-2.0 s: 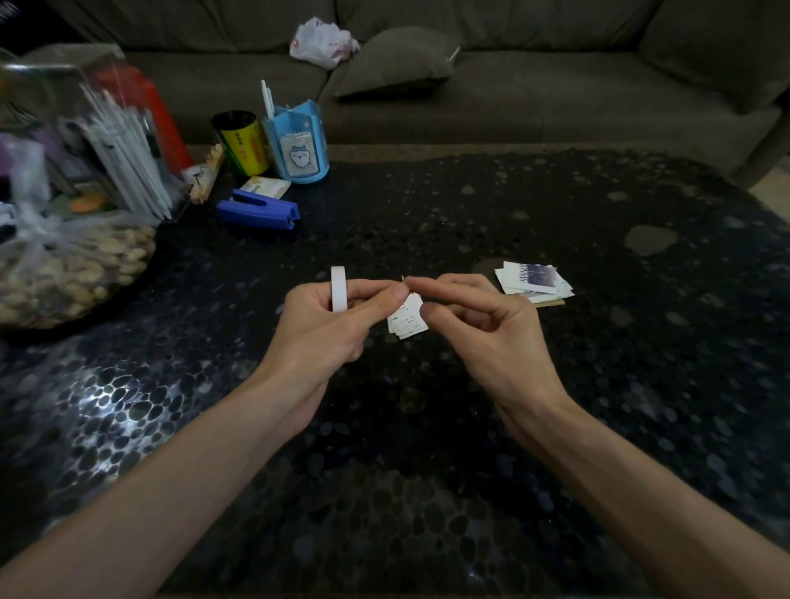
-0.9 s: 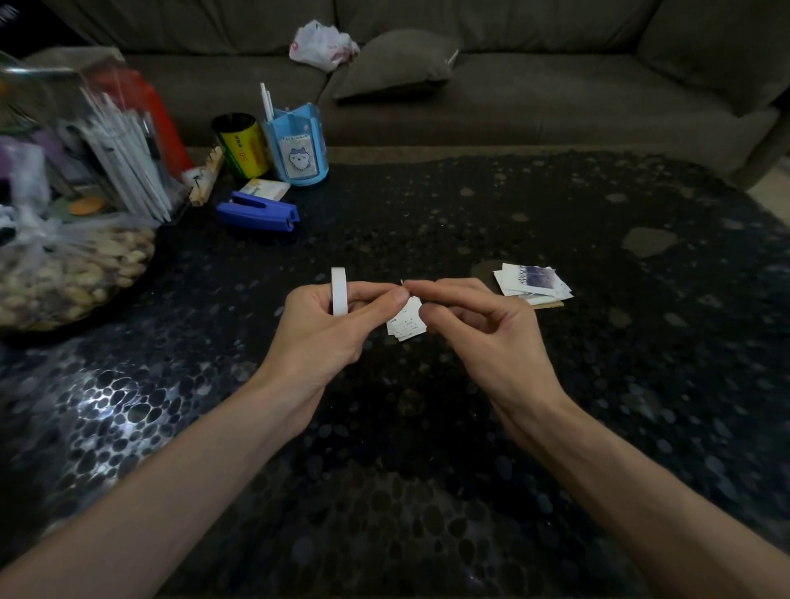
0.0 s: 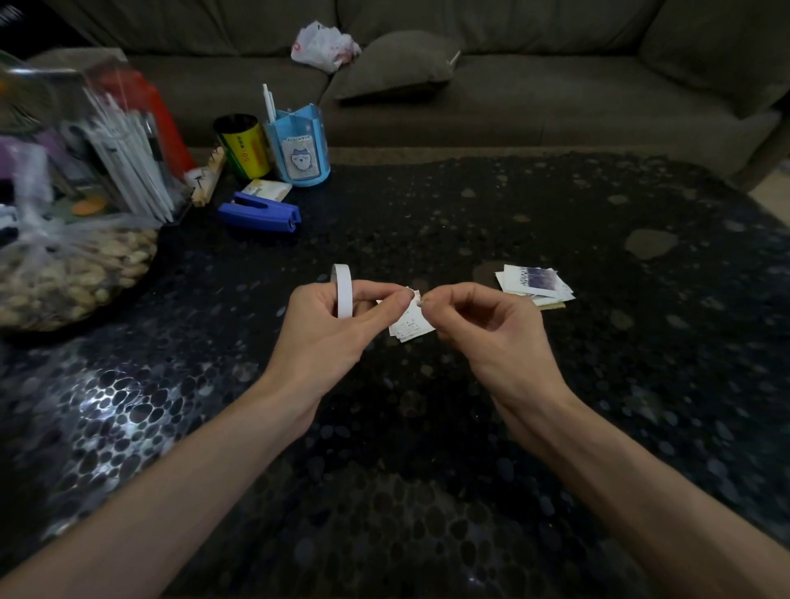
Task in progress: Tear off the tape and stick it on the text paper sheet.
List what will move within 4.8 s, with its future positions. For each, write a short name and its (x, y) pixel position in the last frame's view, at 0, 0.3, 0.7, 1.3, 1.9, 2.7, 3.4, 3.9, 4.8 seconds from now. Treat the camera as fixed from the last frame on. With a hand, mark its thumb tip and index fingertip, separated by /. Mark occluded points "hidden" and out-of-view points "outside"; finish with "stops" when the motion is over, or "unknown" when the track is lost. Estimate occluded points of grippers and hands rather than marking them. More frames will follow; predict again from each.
small piece of tape: (416, 295) (416, 294) (418, 294) (411, 288) (404, 281) stops
right hand: (425, 306)/(420, 306) (427, 312)/(422, 305) (430, 304)/(424, 302) (435, 308)/(418, 290) (426, 314)/(410, 282) stops

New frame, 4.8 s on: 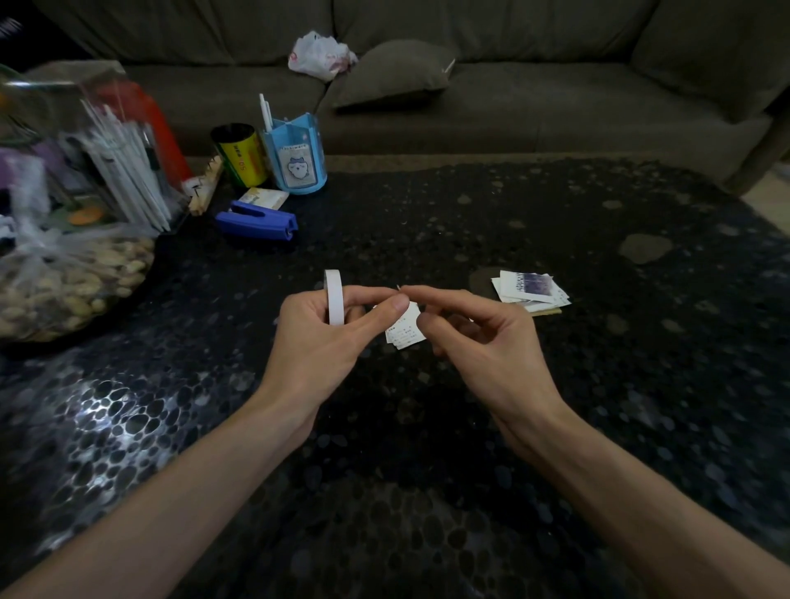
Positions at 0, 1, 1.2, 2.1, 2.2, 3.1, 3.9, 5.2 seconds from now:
small piece of tape: (399, 289) (414, 301) (410, 302) (399, 295) (398, 292) (397, 288) (398, 288) (406, 297)
right hand: (421, 321)/(405, 291) (425, 301)/(411, 306) (422, 308)/(408, 308) (422, 321)/(403, 295) (422, 321)/(404, 292) (421, 321)/(403, 290) (422, 320)/(403, 288) (416, 312)/(410, 304)

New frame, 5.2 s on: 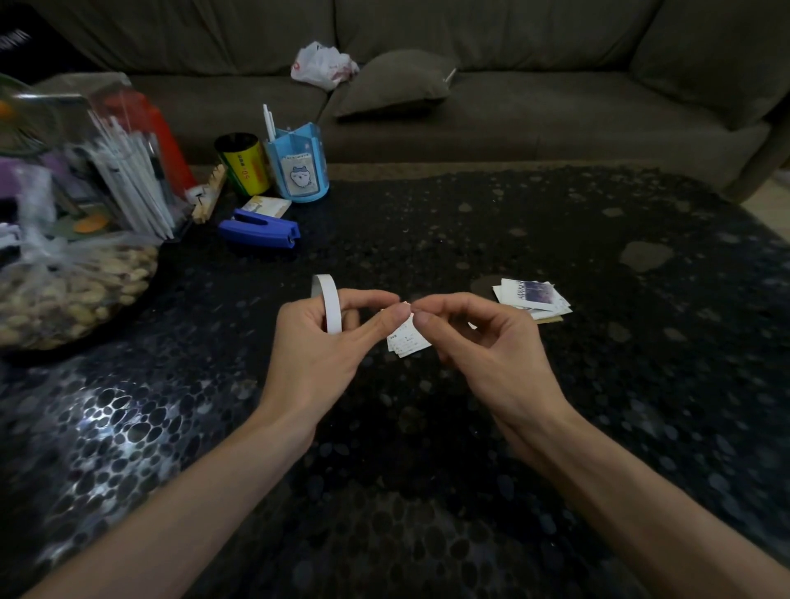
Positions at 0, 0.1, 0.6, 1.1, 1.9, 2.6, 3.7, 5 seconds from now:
left hand: (405, 309)/(400, 301) (405, 307)/(400, 299) (398, 305)/(406, 304) (391, 297)/(400, 300) (403, 311)/(408, 309) (399, 314)/(398, 307) (393, 308)/(400, 302) (391, 305)/(397, 302)
right hand: (418, 321)/(413, 313) (422, 317)/(415, 315) (426, 318)/(414, 314) (420, 324)/(415, 322) (428, 323)/(416, 314) (419, 330)/(401, 304) stops

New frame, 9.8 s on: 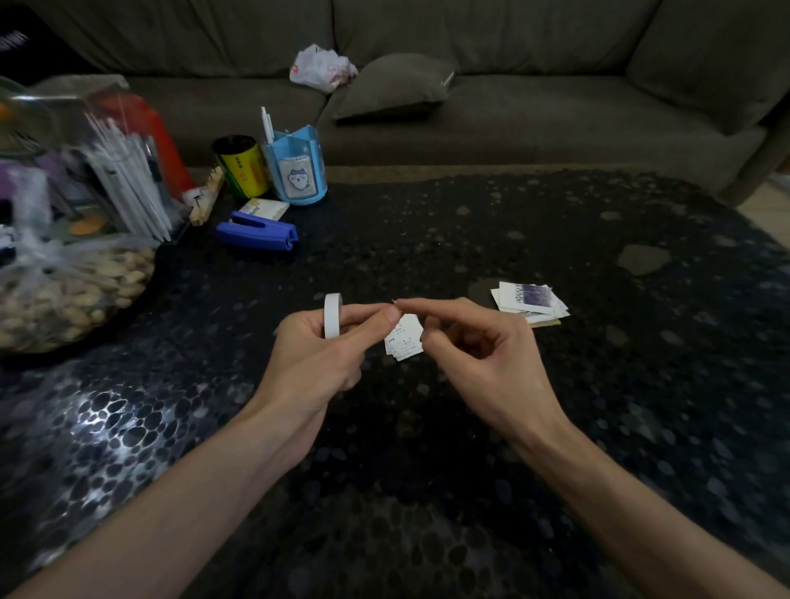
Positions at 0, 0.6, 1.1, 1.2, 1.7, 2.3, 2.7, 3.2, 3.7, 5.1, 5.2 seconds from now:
small piece of tape: (394, 304) (394, 304) (396, 307) (399, 309) (400, 307) (398, 308) (397, 303) (398, 300) (391, 302) (407, 301) (411, 298)

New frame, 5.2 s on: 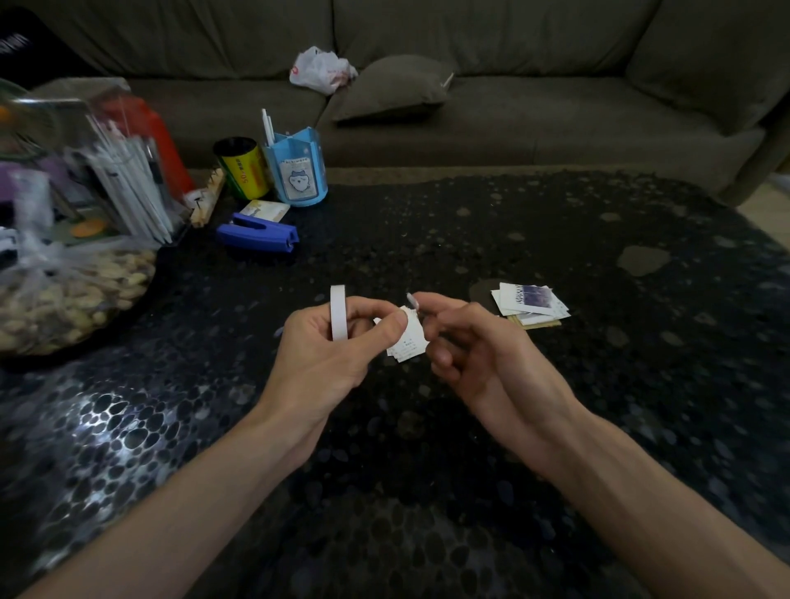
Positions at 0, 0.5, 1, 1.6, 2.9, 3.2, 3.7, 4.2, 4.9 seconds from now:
white tape roll: (338, 312) (336, 309) (346, 312) (312, 301) (354, 329) stops
small piece of tape: (412, 300) (411, 308) (416, 315) (385, 307) (418, 325) (420, 327) (419, 327) (420, 325) (425, 321)
left hand: (405, 317)/(410, 317) (404, 316)/(408, 297) (413, 320)/(423, 304) (383, 314)/(385, 311) (398, 321)/(423, 330) (407, 328)/(427, 328) (404, 328)/(423, 331) (404, 327)/(423, 326) (409, 331)/(427, 319)
right hand: (433, 326)/(402, 313) (421, 330)/(397, 316) (429, 322)/(400, 319) (403, 354)/(384, 311) (423, 334)/(422, 323) (426, 334)/(422, 326) (427, 335)/(422, 325) (429, 334)/(422, 325) (434, 330)/(427, 321)

